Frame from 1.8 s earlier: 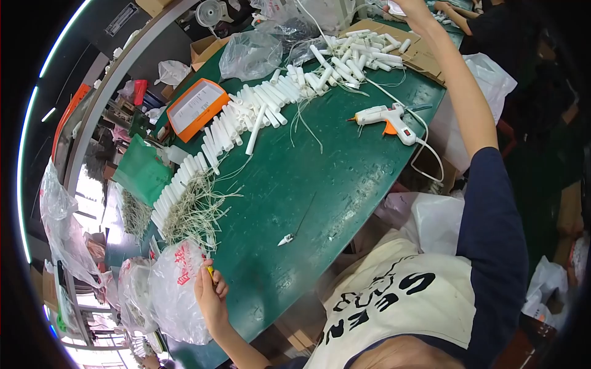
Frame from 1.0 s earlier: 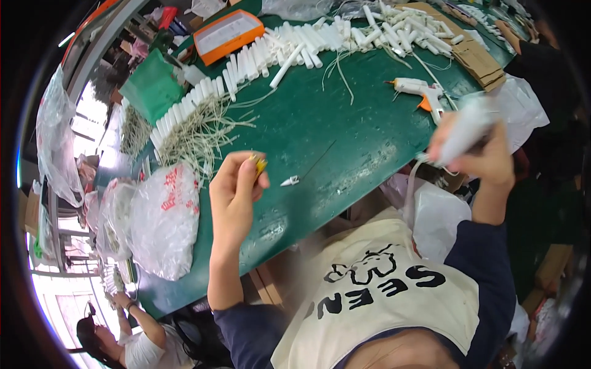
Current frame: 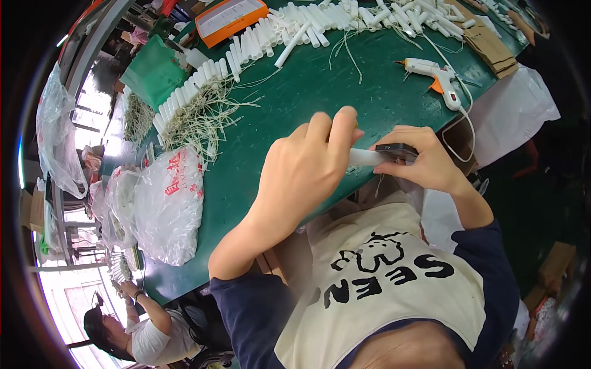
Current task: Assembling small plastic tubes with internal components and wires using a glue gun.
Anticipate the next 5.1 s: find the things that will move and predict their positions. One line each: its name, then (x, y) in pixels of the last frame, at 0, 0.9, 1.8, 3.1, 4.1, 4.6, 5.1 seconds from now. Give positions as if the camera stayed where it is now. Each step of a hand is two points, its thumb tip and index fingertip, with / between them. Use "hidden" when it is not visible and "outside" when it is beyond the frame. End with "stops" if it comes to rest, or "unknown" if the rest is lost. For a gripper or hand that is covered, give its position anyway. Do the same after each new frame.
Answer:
white plastic tube with wire: (366, 158) (362, 150) (396, 158) (388, 169) (388, 183) (386, 185) (390, 188)
small black remote control: (397, 152) (400, 151) (434, 158) (422, 166) (422, 172) stops
thin metal strip with white tip: hidden hidden (333, 132) (373, 165) (379, 177) (379, 182) (385, 187)
left hand: (354, 133)/(344, 121) (335, 140)/(351, 104) (322, 138)/(315, 134) (368, 158)/(369, 153) (378, 173)/(399, 177) (376, 178)/(396, 181) (380, 186)/(399, 190)
right hand: (381, 172)/(376, 150) (383, 165)/(380, 146) (409, 174)/(406, 160) (398, 184)/(395, 169) (400, 194)/(398, 178) (400, 193)/(397, 178) (404, 192)/(399, 178)

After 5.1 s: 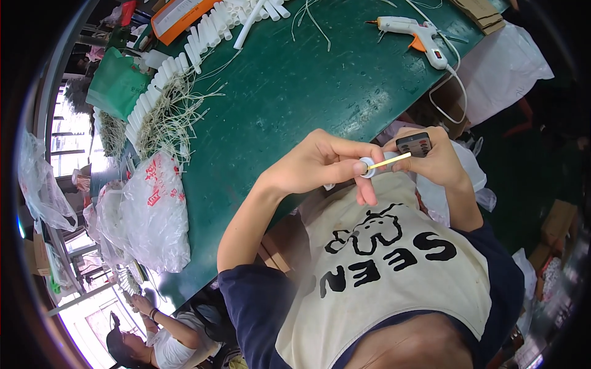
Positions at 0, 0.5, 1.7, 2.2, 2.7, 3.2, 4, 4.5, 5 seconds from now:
white plastic tube with wire: (376, 165) (373, 166) (371, 159) (382, 143) (383, 137) (385, 117) (128, 101) (149, 96) hidden
small black remote control: (414, 145) (411, 141) (402, 152) (421, 143) (423, 154) (427, 132) (415, 133) (412, 127) (473, 68)
pair of yellow batteries: hidden hidden hidden hidden (346, 148) (330, 131) (115, 112) (118, 112) (120, 111)
thin metal strip with white tip: (368, 168) (368, 170) (365, 162) (319, 137) (296, 143) stops
left hand: (362, 167)/(386, 168) (367, 168)/(370, 174) (360, 158)/(380, 159) (315, 115)/(305, 100) (347, 120)/(361, 142) (325, 109)/(346, 132) (124, 90)/(132, 107) (155, 85)/(142, 101) (115, 113)/(125, 104)
right hand: (393, 167)/(386, 151) (393, 166)/(383, 149) (383, 163)/(379, 143) (402, 138)/(402, 123) (410, 136)/(409, 120) (410, 118)/(413, 100) (385, 128)/(397, 96) (390, 123)/(396, 101) (456, 54)/(451, 41)

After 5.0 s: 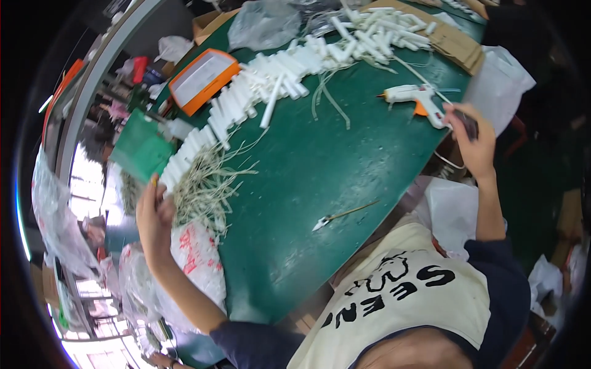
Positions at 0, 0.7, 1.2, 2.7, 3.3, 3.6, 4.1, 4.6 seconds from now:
white plastic tube with wire: hidden hidden (414, 27) hidden (306, 110) (213, 55) (514, 118) (354, 168)
small black remote control: (466, 125) (438, 45) (422, 16) hidden (291, 91) (313, 109) (357, 148) (401, 193)
pair of yellow batteries: (154, 180) (202, 249) (205, 252) (228, 257) (235, 253) (253, 216) (277, 194) (308, 203)
left hand: (150, 181)/(158, 173) (201, 252)/(204, 231) (206, 255)/(208, 243) (227, 257)/(231, 246) (236, 252)/(240, 243) (257, 212)/(264, 206) (279, 193)/(285, 187) (321, 200)/(328, 193)
right hand: (451, 115)/(446, 105) (418, 37)/(417, 32) (410, 19)/(418, 15) unknown

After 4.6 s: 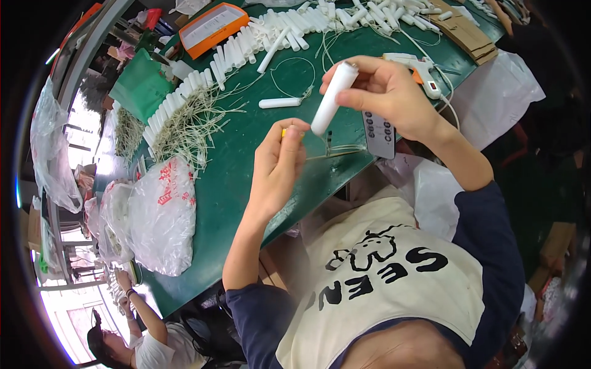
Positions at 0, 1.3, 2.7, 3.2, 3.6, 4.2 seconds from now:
white plastic tube with wire: (333, 99) (366, 144) (369, 159) (368, 162) (367, 164) (363, 166)
small black remote control: (380, 132) (403, 140) (399, 161) (394, 162) (389, 164) (386, 168)
pair of yellow batteries: (285, 134) (333, 157) (336, 164) (335, 155) (343, 151) hidden
left hand: (299, 131)/(308, 129) (358, 168)/(349, 147) (331, 160)/(335, 122) (341, 155)/(352, 110) (350, 162)/(357, 96) (345, 142)/(358, 106)
right hand: (338, 99)/(324, 79) (365, 156)/(360, 126) (375, 170)/(376, 150) (372, 172)/(373, 152) (365, 177)/(367, 158) (364, 179)/(366, 158)

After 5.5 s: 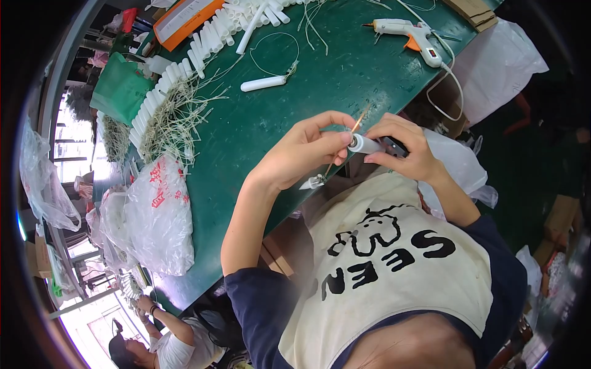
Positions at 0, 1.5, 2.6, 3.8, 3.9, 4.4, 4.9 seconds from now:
white plastic tube with wire: (365, 145) (364, 155) (362, 135) (338, 105) (339, 93) (169, 86) (157, 98)
small black remote control: (393, 147) (445, 132) (403, 134) (396, 110) (399, 97) (417, 91) (423, 105)
thin metal strip with white tip: (342, 148) (352, 167) (303, 114) (286, 114) stops
left hand: (351, 133)/(354, 130) (361, 155)/(369, 156) (306, 118)/(303, 115) (291, 104)/(317, 127) (284, 103)/(307, 115) (164, 79)/(168, 97) (159, 87)/(148, 101)
right hand: (368, 159)/(370, 136) (446, 115)/(431, 114) (381, 139)/(381, 121) (369, 104)/(360, 88) (363, 102)/(360, 82) (384, 84)/(383, 66) (400, 97)/(400, 88)

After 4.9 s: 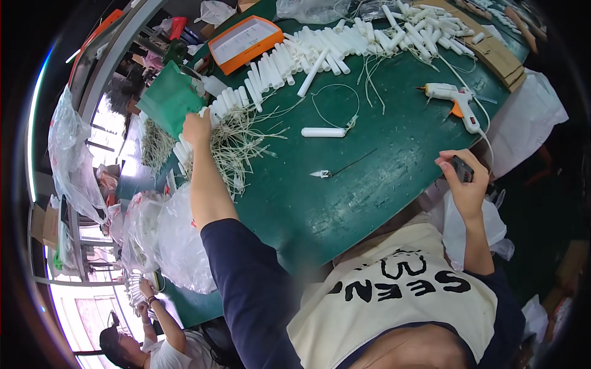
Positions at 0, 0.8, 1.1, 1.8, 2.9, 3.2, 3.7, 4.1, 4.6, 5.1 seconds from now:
white plastic tube with wire: (323, 133) (323, 132) (361, 153) (501, 219) (418, 196) (412, 201) (409, 199) (408, 199) (408, 199) (411, 193)
small black remote control: (461, 170) (434, 181) (458, 203) (522, 228) (444, 202) (438, 203) (433, 202) stops
pair of yellow batteries: hidden hidden hidden (364, 207) (390, 191) (390, 202) (392, 212) (391, 189) (387, 186) hidden
left hand: (210, 107)/(196, 118) (314, 137)/(308, 126) (334, 160)/(326, 149) (358, 187)/(368, 145) (382, 176)/(405, 155) (386, 180)/(407, 145) (393, 180)/(417, 143) (382, 154)/(402, 121) (376, 151)/(393, 123) (360, 153)/(355, 134)
right hand: (443, 161)/(444, 153) (417, 179)/(421, 171) (435, 192)/(445, 175) (478, 244)/(486, 216) (422, 217)/(425, 195) (417, 220)/(418, 200) (410, 219)/(411, 200) (409, 217)/(408, 199) (409, 220)/(407, 200) (411, 214)/(410, 197)

